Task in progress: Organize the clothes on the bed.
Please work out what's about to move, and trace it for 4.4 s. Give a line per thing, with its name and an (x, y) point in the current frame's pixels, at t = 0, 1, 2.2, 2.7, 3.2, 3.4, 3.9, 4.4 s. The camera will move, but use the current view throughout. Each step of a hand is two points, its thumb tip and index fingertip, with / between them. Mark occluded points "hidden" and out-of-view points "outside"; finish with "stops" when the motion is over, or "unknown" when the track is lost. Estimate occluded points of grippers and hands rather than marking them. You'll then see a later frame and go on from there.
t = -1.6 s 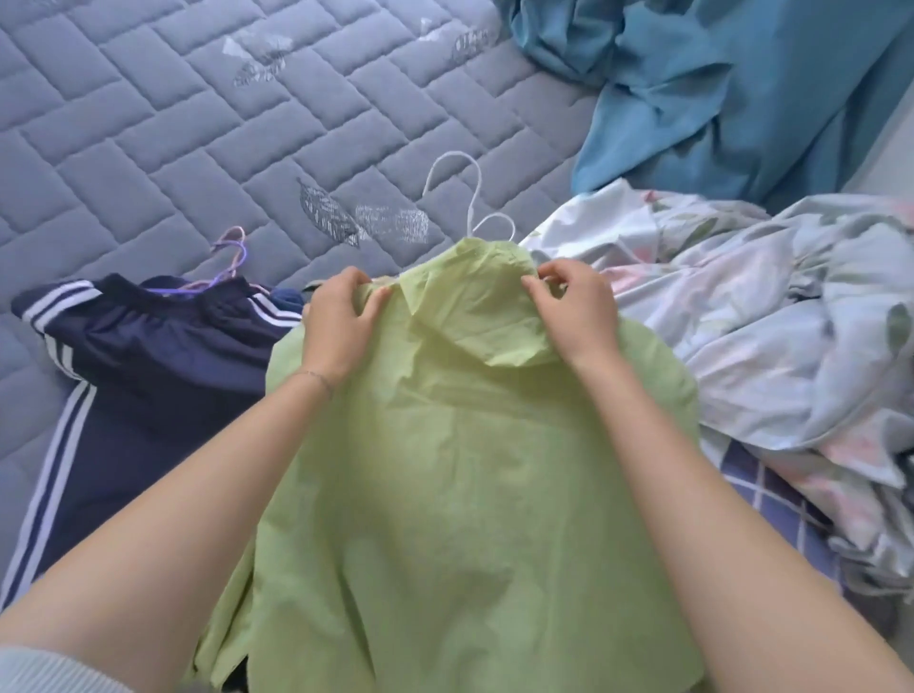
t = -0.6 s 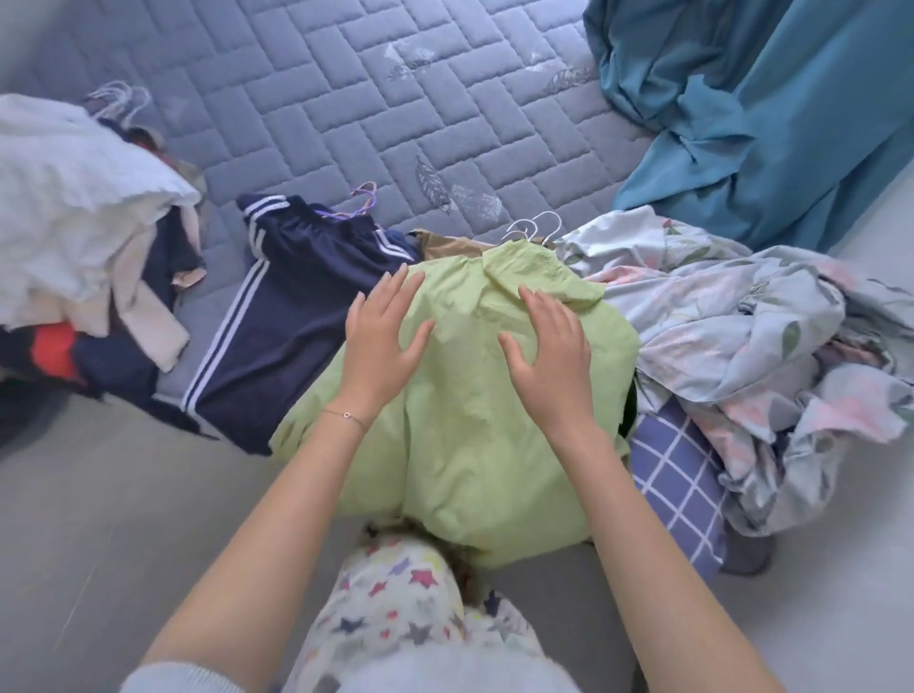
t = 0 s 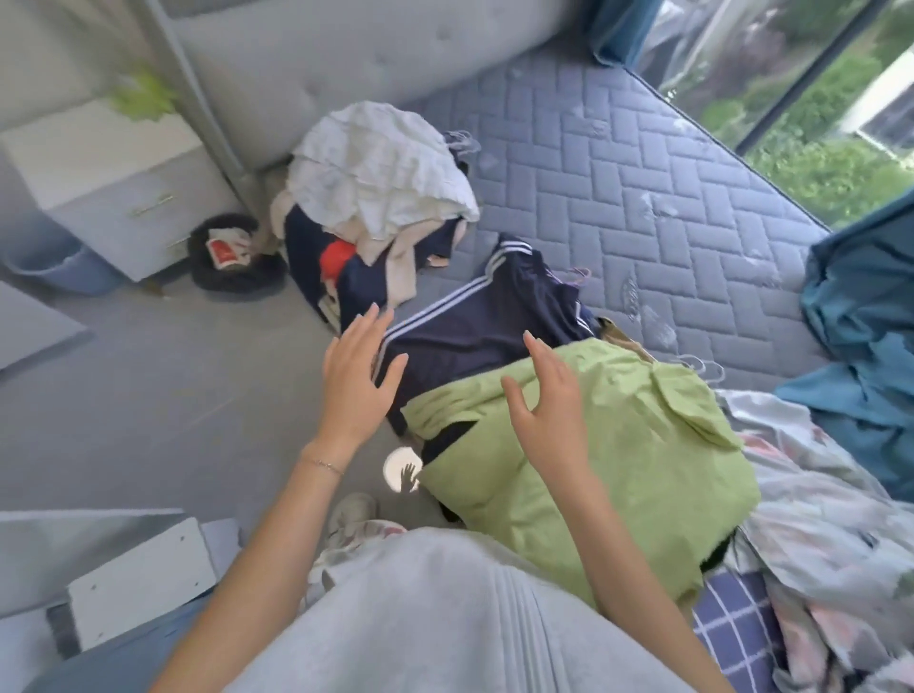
white ruffled skirt on hanger: (378, 171) (378, 171) (378, 171) (378, 171) (378, 174) (377, 169) (375, 153) (364, 143)
left hand: (401, 353)/(391, 311) (195, 143)/(188, 112) (358, 83)/(366, 77) (389, 116)/(393, 107) (387, 109)/(378, 113) (381, 104)/(375, 108) (366, 89)/(359, 98) (357, 80)/(339, 80)
right hand: (506, 378)/(526, 335) (300, 165)/(307, 134) (400, 105)/(418, 99) (426, 144)/(445, 143) (428, 141)/(446, 150) (428, 136)/(445, 146) (428, 133)/(431, 139) (418, 126)/(420, 124)

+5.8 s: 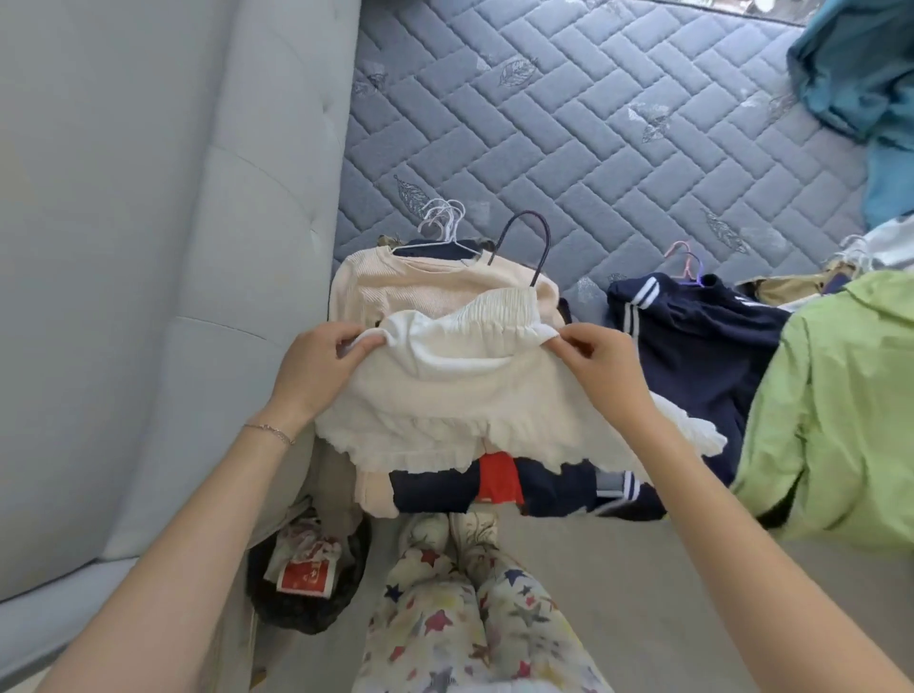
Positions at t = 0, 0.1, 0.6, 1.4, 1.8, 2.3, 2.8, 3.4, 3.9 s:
white ruffled skirt on hanger: (478, 386) (494, 406) (648, 513) (886, 437) (743, 371) (693, 378) (697, 370) stops
left hand: (384, 334)/(362, 363) (397, 346)/(366, 380) (605, 430)/(571, 451) (858, 368)/(847, 391) (720, 305)/(702, 318) (671, 309)/(660, 298) (725, 352)/(720, 318) (567, 431)/(547, 389) (431, 372)/(420, 334)
right hand: (549, 340)/(548, 350) (571, 360)/(572, 374) (786, 476)/(783, 499) outside (816, 311)/(807, 316) (742, 319)/(740, 309) (792, 353)/(792, 324) (686, 419)/(674, 381) (560, 354)/(560, 321)

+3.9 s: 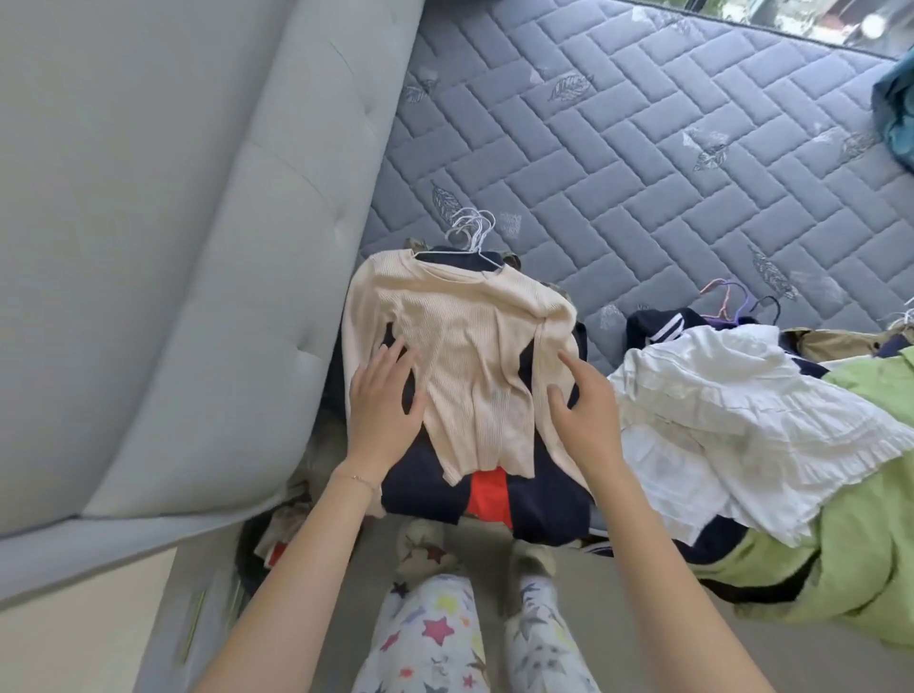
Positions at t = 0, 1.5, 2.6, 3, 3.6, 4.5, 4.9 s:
beige ribbed top on hanger: (468, 357) (466, 374) (508, 451) (674, 656) outside outside outside
left hand: (420, 381)/(415, 342) (402, 259)/(399, 245) (432, 338)/(424, 350) (711, 541)/(663, 517) outside outside outside
right hand: (552, 383)/(559, 349) (506, 282)/(516, 286) (660, 433)/(652, 451) outside outside outside outside

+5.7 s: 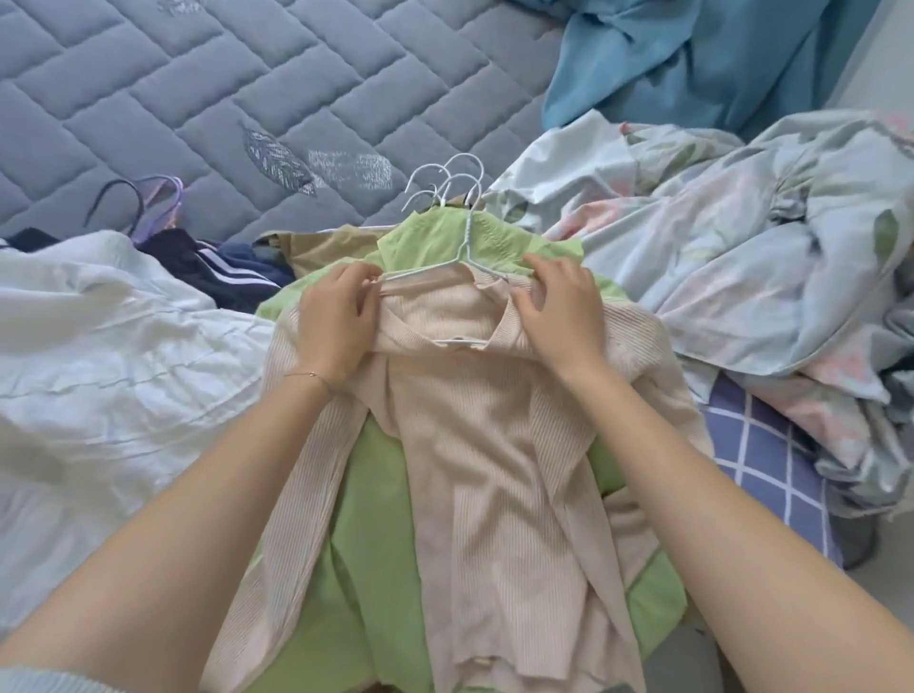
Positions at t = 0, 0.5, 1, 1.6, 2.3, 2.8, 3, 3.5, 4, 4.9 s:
beige ribbed top on hanger: (478, 472) (522, 435) stops
left hand: (374, 286)/(377, 281) (146, 478)/(130, 373) unknown
right hand: (515, 287)/(525, 259) (426, 508)/(427, 372) unknown

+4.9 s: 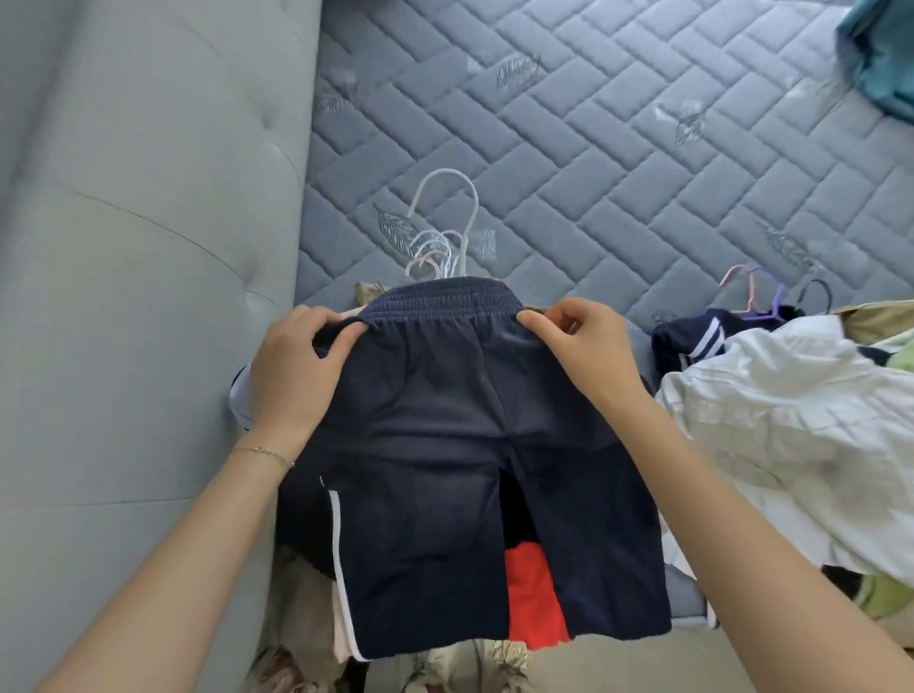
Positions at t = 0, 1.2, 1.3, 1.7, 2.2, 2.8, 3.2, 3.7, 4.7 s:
navy white-piped pants on hanger: (464, 450) outside outside outside outside outside (782, 458) (786, 427) (786, 427)

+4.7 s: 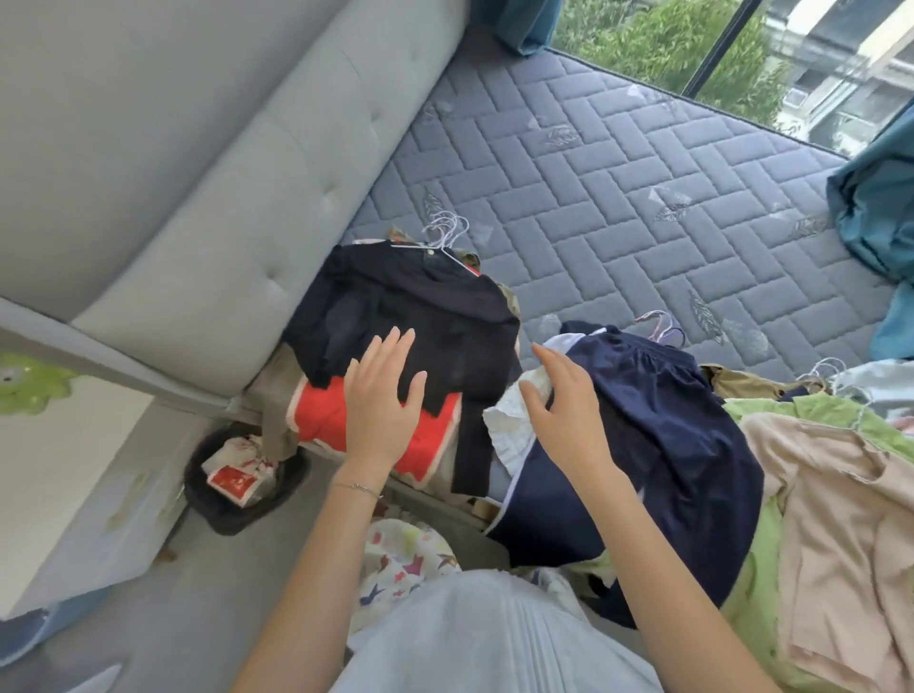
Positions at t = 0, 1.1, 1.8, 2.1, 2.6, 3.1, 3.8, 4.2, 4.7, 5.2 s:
black long-sleeved top on hanger: (414, 321) (414, 321) (414, 321) (406, 329) (391, 315) (389, 404) outside outside outside outside
left hand: (419, 373)/(411, 333) (379, 278)/(379, 257) (389, 256)/(384, 246) (387, 255)/(382, 256) (363, 239)/(361, 242) (367, 283)/(366, 286) (690, 573)/(677, 560) outside/(903, 650) outside outside
right hand: (525, 383)/(534, 347) (435, 293)/(448, 274) (466, 282)/(476, 277) (470, 283)/(471, 287) (474, 286)/(471, 291) (517, 400)/(508, 407) outside outside outside outside

